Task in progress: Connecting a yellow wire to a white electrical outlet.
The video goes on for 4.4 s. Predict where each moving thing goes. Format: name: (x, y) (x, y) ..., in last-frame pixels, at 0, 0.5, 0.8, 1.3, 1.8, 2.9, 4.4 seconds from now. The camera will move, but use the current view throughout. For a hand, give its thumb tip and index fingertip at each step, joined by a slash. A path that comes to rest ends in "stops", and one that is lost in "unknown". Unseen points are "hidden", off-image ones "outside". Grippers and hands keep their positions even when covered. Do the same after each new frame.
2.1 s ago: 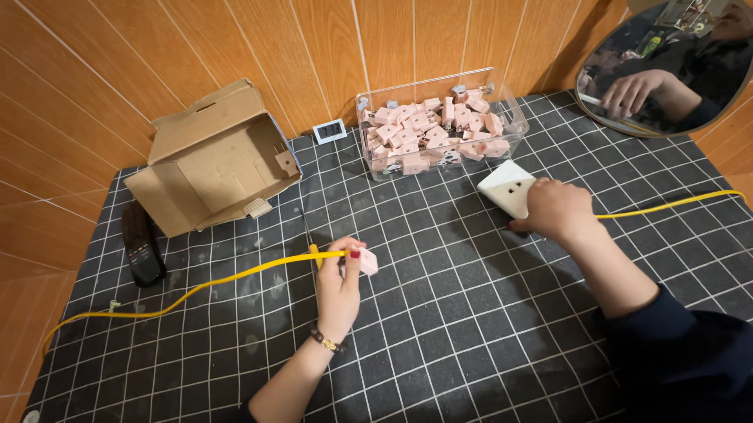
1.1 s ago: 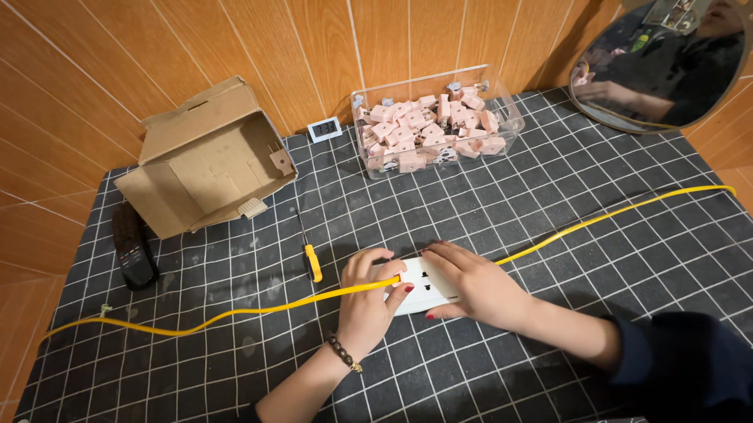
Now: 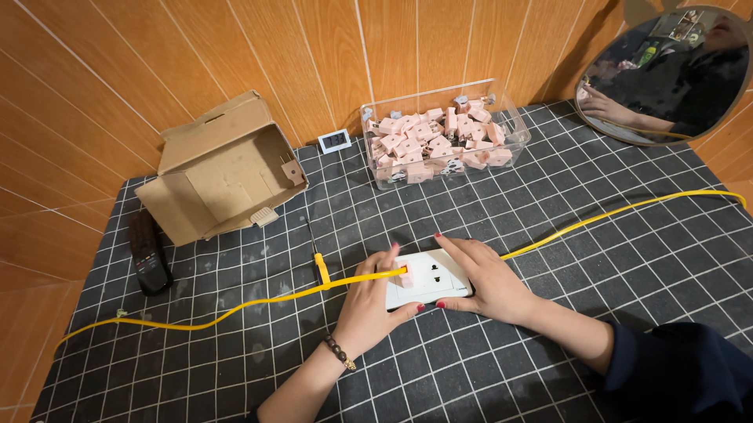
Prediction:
left hand: (418, 308)/(398, 246) (419, 308)/(404, 261) (418, 306)/(388, 244) stops

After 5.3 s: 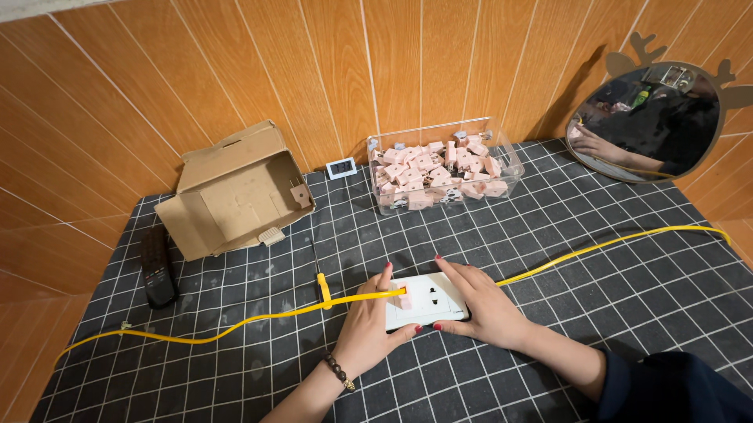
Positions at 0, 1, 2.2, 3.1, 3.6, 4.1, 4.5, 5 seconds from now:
white electrical outlet with yellow cord: (426, 300) (425, 299) (425, 300) (426, 300) (426, 301) (436, 302) (446, 304) (425, 302)
pink plug with yellow wire: (404, 297) (404, 297) (404, 297) (404, 296) (405, 297) (424, 281) (436, 290) (435, 293)
left hand: (416, 327)/(389, 267) (416, 328)/(402, 279) (416, 328)/(389, 266) (415, 330)/(395, 270) (412, 313)/(393, 269) (427, 288)/(427, 270) (440, 299)/(437, 281) (413, 328)/(402, 272)
right hand: (434, 329)/(438, 260) (435, 327)/(429, 275) (435, 327)/(429, 274) (435, 327)/(429, 275) (435, 329)/(433, 265) stops

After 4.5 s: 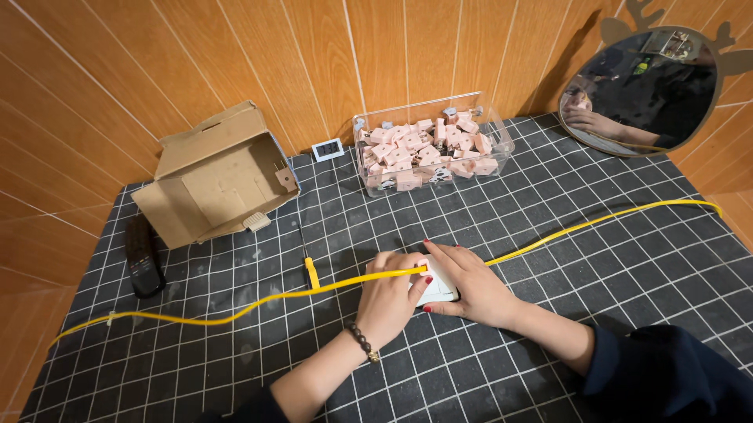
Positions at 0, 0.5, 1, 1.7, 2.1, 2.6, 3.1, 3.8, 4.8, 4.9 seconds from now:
white electrical outlet with yellow cord: (434, 284) (413, 283) stops
left hand: (428, 279)/(424, 262) (402, 309)/(390, 254) (401, 309)/(392, 262) (402, 308)/(390, 253) (402, 308)/(391, 262) stops

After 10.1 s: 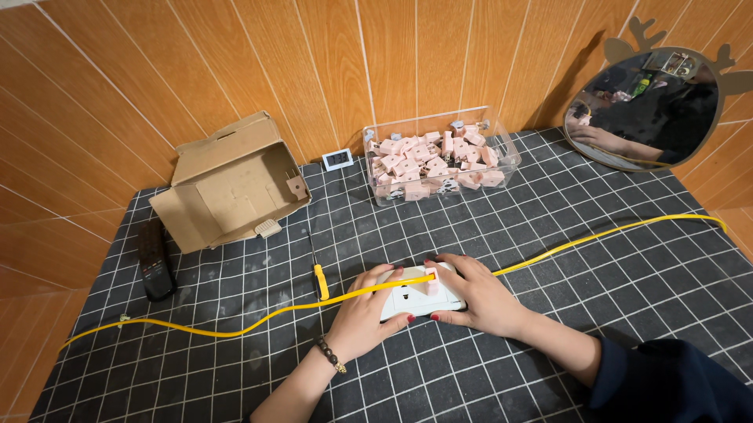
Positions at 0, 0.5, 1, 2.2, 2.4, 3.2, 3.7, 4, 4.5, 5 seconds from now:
white electrical outlet with yellow cord: (420, 291) (420, 290) (419, 291) (422, 288) (421, 291) (499, 219) (510, 225) stops
pink plug with yellow wire: (432, 282) (432, 281) (432, 282) (426, 293) (427, 304) (394, 269) (424, 293) (438, 298) (453, 262) (454, 261)
yellow-handled screwdriver: (320, 276) (320, 276) (320, 276) (320, 276) (320, 276) (320, 276) (320, 276) (320, 276) (345, 272) (373, 268)
left hand: (408, 316)/(402, 271) (408, 316)/(402, 272) (409, 317)/(401, 271) (426, 338)/(437, 317) (426, 342)/(443, 311) (401, 307)/(401, 269) (420, 334)/(432, 303) (429, 349)/(449, 314) (346, 269)/(350, 257) (358, 276)/(369, 265)
right hand: (432, 317)/(426, 264) (431, 317)/(425, 264) (432, 317)/(426, 264) (429, 323)/(429, 262) (427, 325)/(427, 270) (486, 247)/(520, 201) (450, 285)/(431, 288) (444, 291)/(433, 296) (464, 253)/(443, 246) (464, 252)/(443, 243)

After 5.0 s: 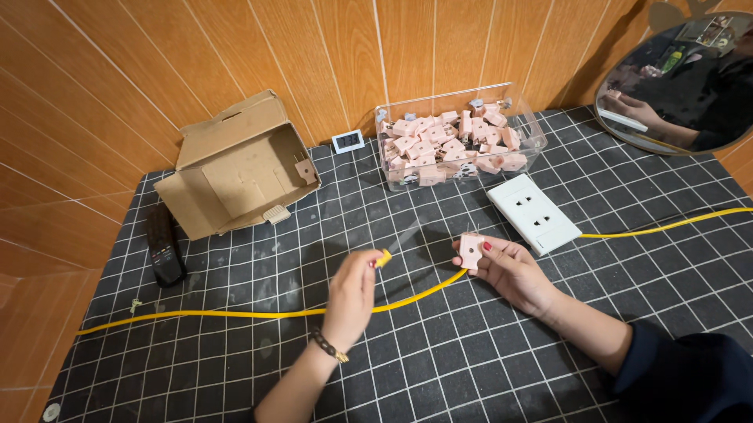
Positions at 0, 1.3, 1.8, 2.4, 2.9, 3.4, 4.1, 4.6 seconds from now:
pink plug with yellow wire: (471, 251) (464, 257) (464, 256) (458, 263) (461, 259) (458, 264) stops
yellow-handled screwdriver: (385, 257) (407, 279) (402, 275) (391, 280) (393, 277) stops
left hand: (369, 266)/(380, 255) (401, 291)/(409, 274) (391, 274)/(401, 266) (398, 279)/(397, 263) (395, 281)/(399, 258) (383, 267)/(389, 262) (379, 268)/(386, 262) (391, 282)/(388, 250)
right hand: (482, 242)/(458, 231) (471, 265)/(459, 245) (466, 266)/(462, 239) (459, 273)/(456, 243) (463, 270)/(459, 242) (459, 274)/(456, 245) stops

